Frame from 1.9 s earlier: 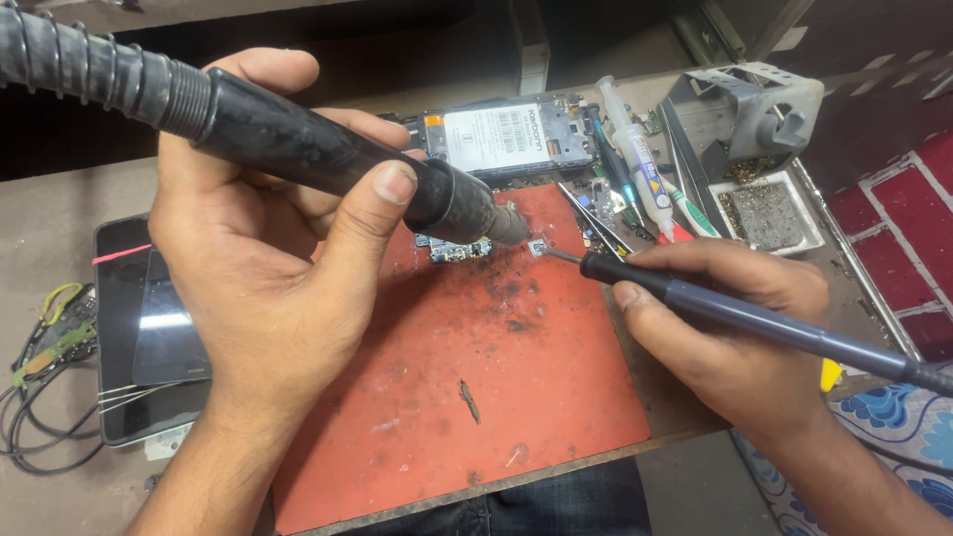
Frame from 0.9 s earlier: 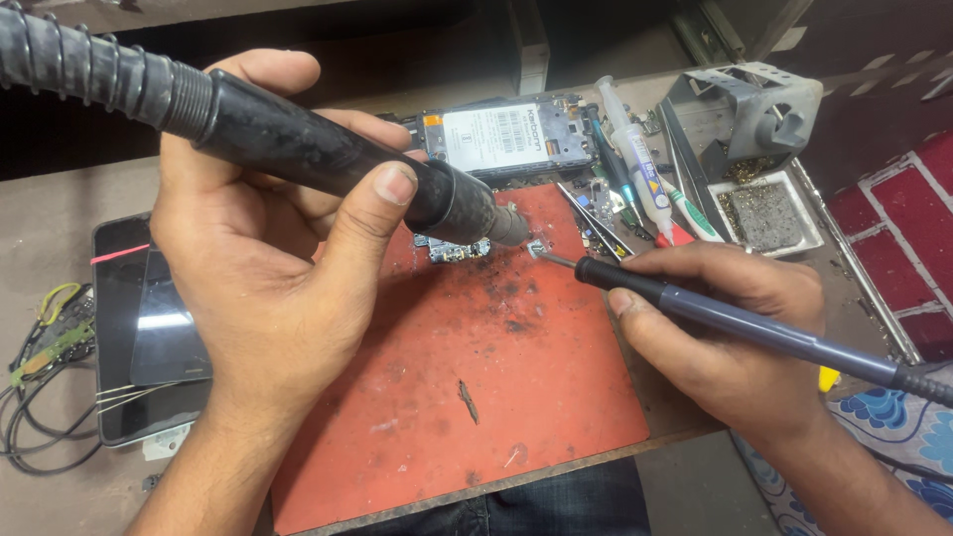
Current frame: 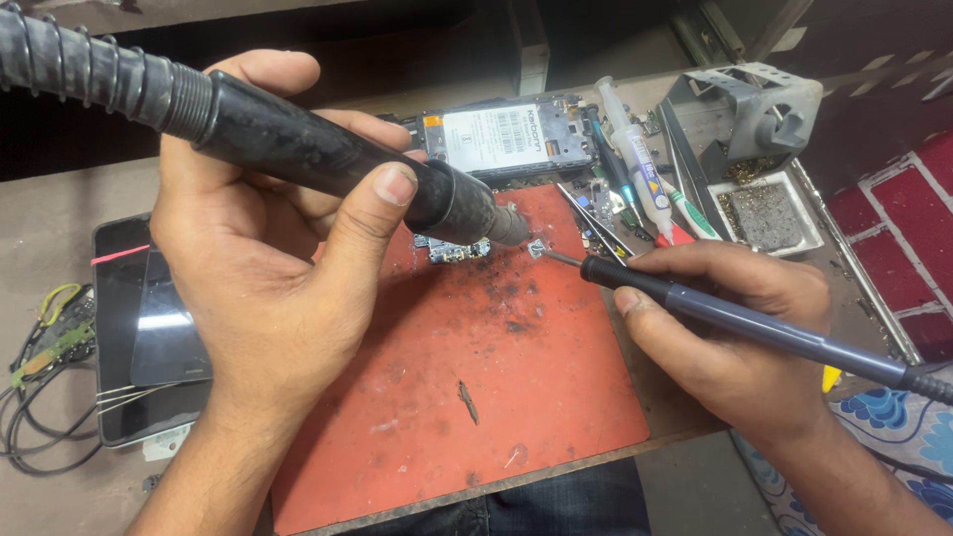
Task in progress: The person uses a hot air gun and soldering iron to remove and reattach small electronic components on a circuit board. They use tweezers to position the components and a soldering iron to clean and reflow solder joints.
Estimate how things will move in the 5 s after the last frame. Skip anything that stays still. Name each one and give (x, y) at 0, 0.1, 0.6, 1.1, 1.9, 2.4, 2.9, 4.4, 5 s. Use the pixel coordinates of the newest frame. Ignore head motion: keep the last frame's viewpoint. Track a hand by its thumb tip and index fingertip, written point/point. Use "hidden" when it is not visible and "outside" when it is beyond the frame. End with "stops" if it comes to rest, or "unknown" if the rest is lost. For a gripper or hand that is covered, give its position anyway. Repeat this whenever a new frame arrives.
left hand: (401, 168)/(300, 69) (400, 167)/(300, 71) (399, 175)/(303, 84) (396, 181)/(301, 89) (410, 170)/(314, 74) (395, 170)/(295, 72) (392, 165)/(296, 70) (400, 166)/(295, 69) (400, 175)/(301, 76)

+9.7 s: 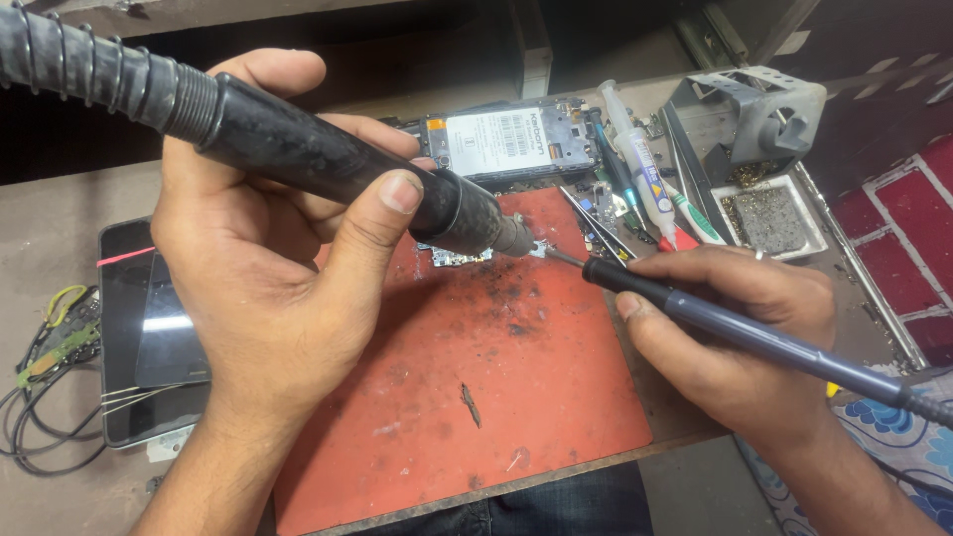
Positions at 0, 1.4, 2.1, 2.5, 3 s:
left hand: (405, 174)/(305, 75) (396, 167)/(291, 61) (396, 168)/(292, 63) (393, 172)/(291, 70) (387, 178)/(287, 78)

